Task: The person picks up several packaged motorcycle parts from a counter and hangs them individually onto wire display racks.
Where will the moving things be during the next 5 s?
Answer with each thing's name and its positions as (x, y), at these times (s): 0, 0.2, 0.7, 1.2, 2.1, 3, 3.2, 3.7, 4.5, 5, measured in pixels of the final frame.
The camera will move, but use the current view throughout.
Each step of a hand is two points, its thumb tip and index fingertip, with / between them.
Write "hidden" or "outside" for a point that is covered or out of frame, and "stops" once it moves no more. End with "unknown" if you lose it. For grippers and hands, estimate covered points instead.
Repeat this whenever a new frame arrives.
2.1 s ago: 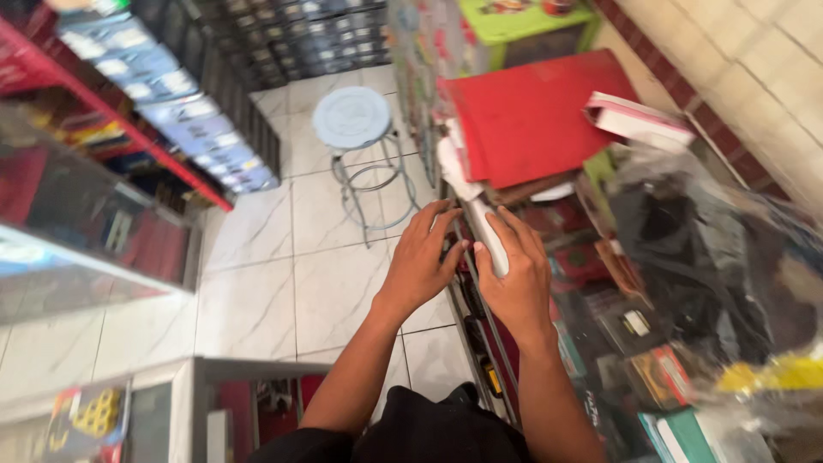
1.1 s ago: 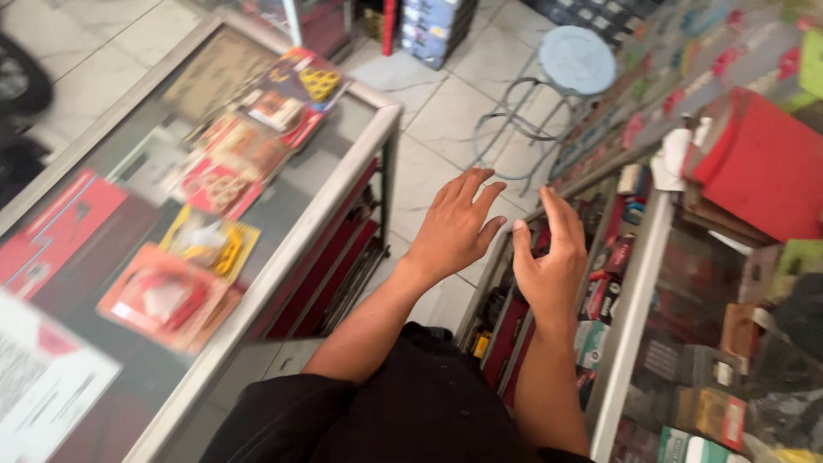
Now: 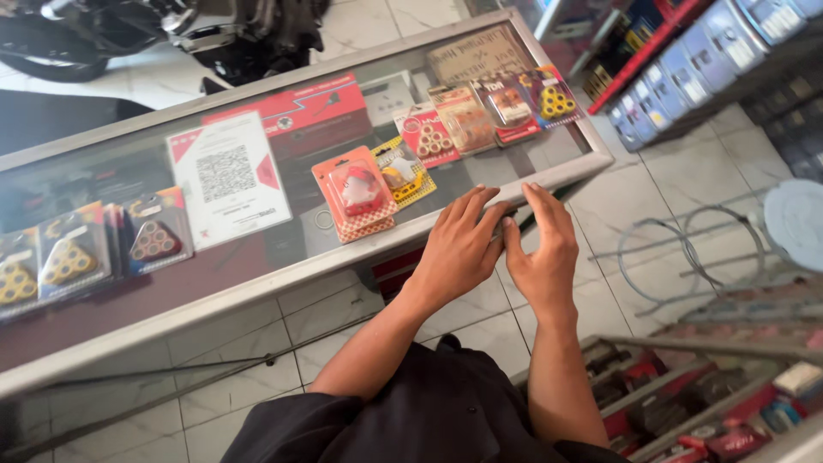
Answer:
orange blister pack with red bulb: (354, 188) (354, 188) (354, 188) (354, 188) (278, 127) (239, 118) (261, 136) (418, 207) (563, 321) outside
yellow blister pack with bulb: (403, 172) (403, 172) (403, 172) (403, 172) (316, 92) (274, 75) (269, 83) (269, 83) (269, 83) hidden
left hand: (498, 237)/(506, 203) (466, 226)/(468, 189) (379, 207)/(372, 167) (261, 139)/(241, 119) (253, 126)/(223, 106) (211, 129)/(185, 97) (234, 161)/(202, 113) (391, 258)/(347, 156) (556, 367)/(604, 290) outside
right hand: (509, 219)/(527, 184) (478, 199)/(488, 163) (386, 173)/(385, 135) (317, 155)/(311, 113) (288, 168)/(274, 104) (268, 148)/(258, 97) (288, 140)/(280, 111) (391, 223)/(431, 169) (556, 370)/(629, 339) outside

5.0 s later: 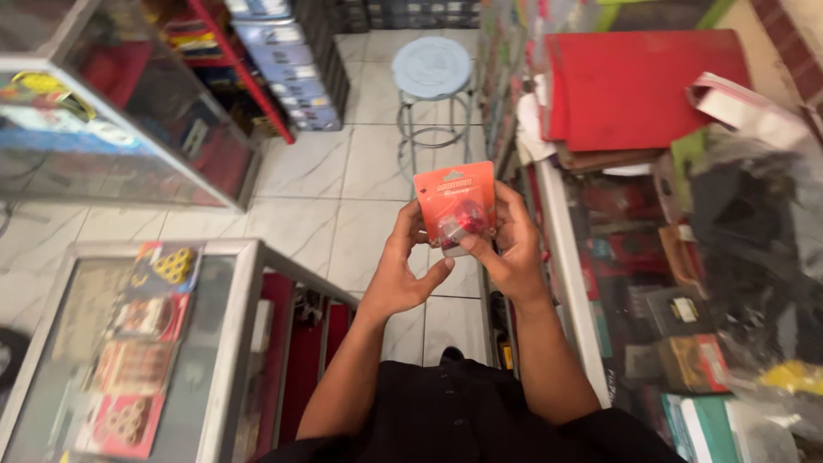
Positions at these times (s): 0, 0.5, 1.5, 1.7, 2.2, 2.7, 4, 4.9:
orange blister pack with red bulb: (457, 207) (610, 198) outside outside outside outside outside outside
left hand: (451, 260)/(431, 195) (585, 230)/(579, 188) outside outside outside outside outside outside
right hand: (463, 236)/(485, 180) (595, 234)/(637, 184) outside outside outside outside outside outside

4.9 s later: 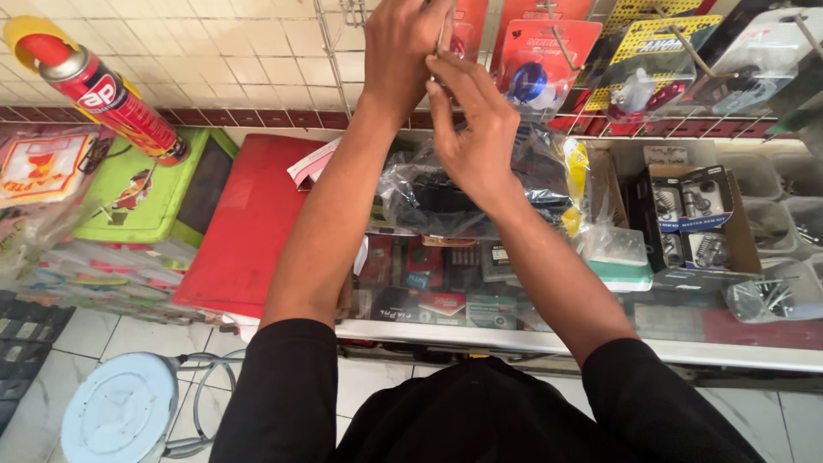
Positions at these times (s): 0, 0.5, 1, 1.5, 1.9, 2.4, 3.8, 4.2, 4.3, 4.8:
orange blister pack with red bulb: (465, 28) (458, 36) (456, 45) (452, 42) (451, 51) (494, 70) hidden hidden hidden hidden
right hand: (437, 85)/(435, 63) (461, 112)/(443, 67) (459, 111)/(446, 54) (460, 112)/(446, 61) (455, 105)/(447, 70) (483, 192)/(486, 173) outside outside outside outside

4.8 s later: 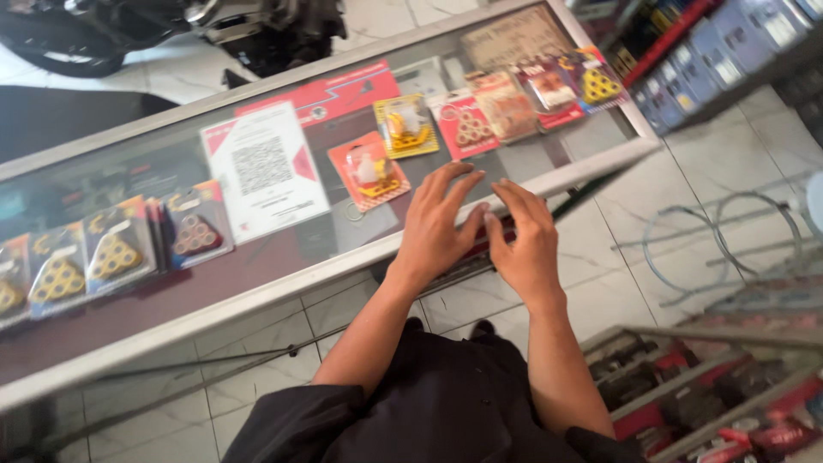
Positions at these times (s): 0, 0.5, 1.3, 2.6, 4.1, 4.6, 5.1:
orange blister pack with yellow bulb: (369, 171) (382, 116) (405, 105) (432, 98) (447, 102) (445, 107) (444, 127)
left hand: (482, 209)/(479, 172) (384, 110)/(340, 99) (406, 104)/(371, 76) (409, 83)/(416, 87) (452, 126)/(434, 90) (442, 134)/(423, 106) (441, 143)/(428, 123)
right hand: (490, 214)/(495, 185) (404, 147)/(406, 103) (420, 138)/(430, 98) (421, 129)/(444, 89) (441, 126)/(475, 45) (436, 138)/(501, 59) (436, 166)/(477, 86)

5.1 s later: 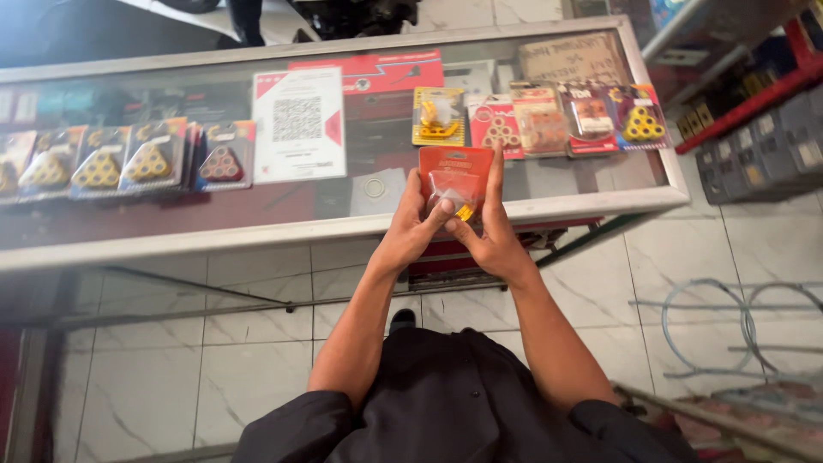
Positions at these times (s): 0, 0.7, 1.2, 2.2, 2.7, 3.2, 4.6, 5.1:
orange blister pack with yellow bulb: (455, 185) (499, 230) (543, 303) outside outside hidden hidden hidden
left hand: (452, 199)/(446, 174) (497, 237)/(490, 214) (526, 301)/(533, 287) outside outside outside unknown
right hand: (444, 220)/(498, 148) (485, 276)/(546, 198) (513, 339)/(591, 285) outside outside outside unknown

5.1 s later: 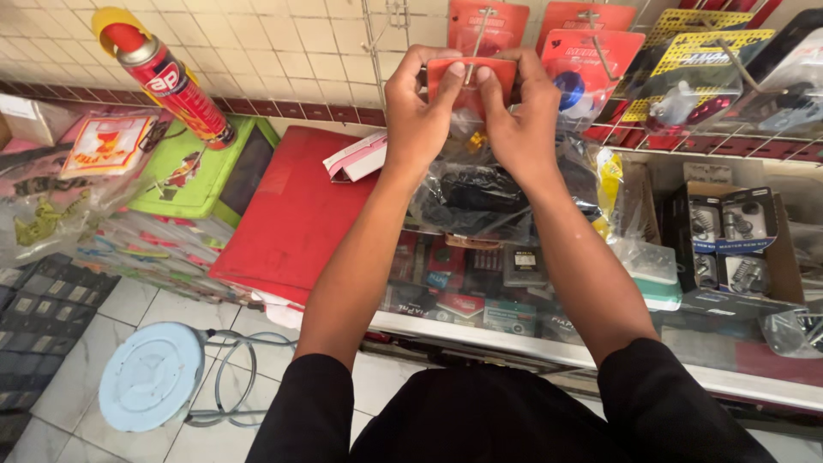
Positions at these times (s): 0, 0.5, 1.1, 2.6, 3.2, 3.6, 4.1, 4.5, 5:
orange blister pack with yellow bulb: (469, 103) (469, 76) (477, 62) (479, 56) (491, 75) (491, 75) (491, 75) hidden hidden
left hand: (461, 63)/(457, 60) (463, 35)/(455, 34) (470, 31)/(455, 35) (471, 89)/(449, 32) (451, 135)/(415, 71) (414, 239)/(409, 200) (341, 342)/(316, 317) (297, 459)/(258, 449) outside
right hand: (484, 68)/(490, 68) (484, 97)/(513, 39) (472, 111)/(494, 50) (478, 110)/(509, 74) (480, 167)/(494, 139) (431, 255)/(427, 234) (362, 332)/(346, 311) (317, 409)/(294, 391) outside

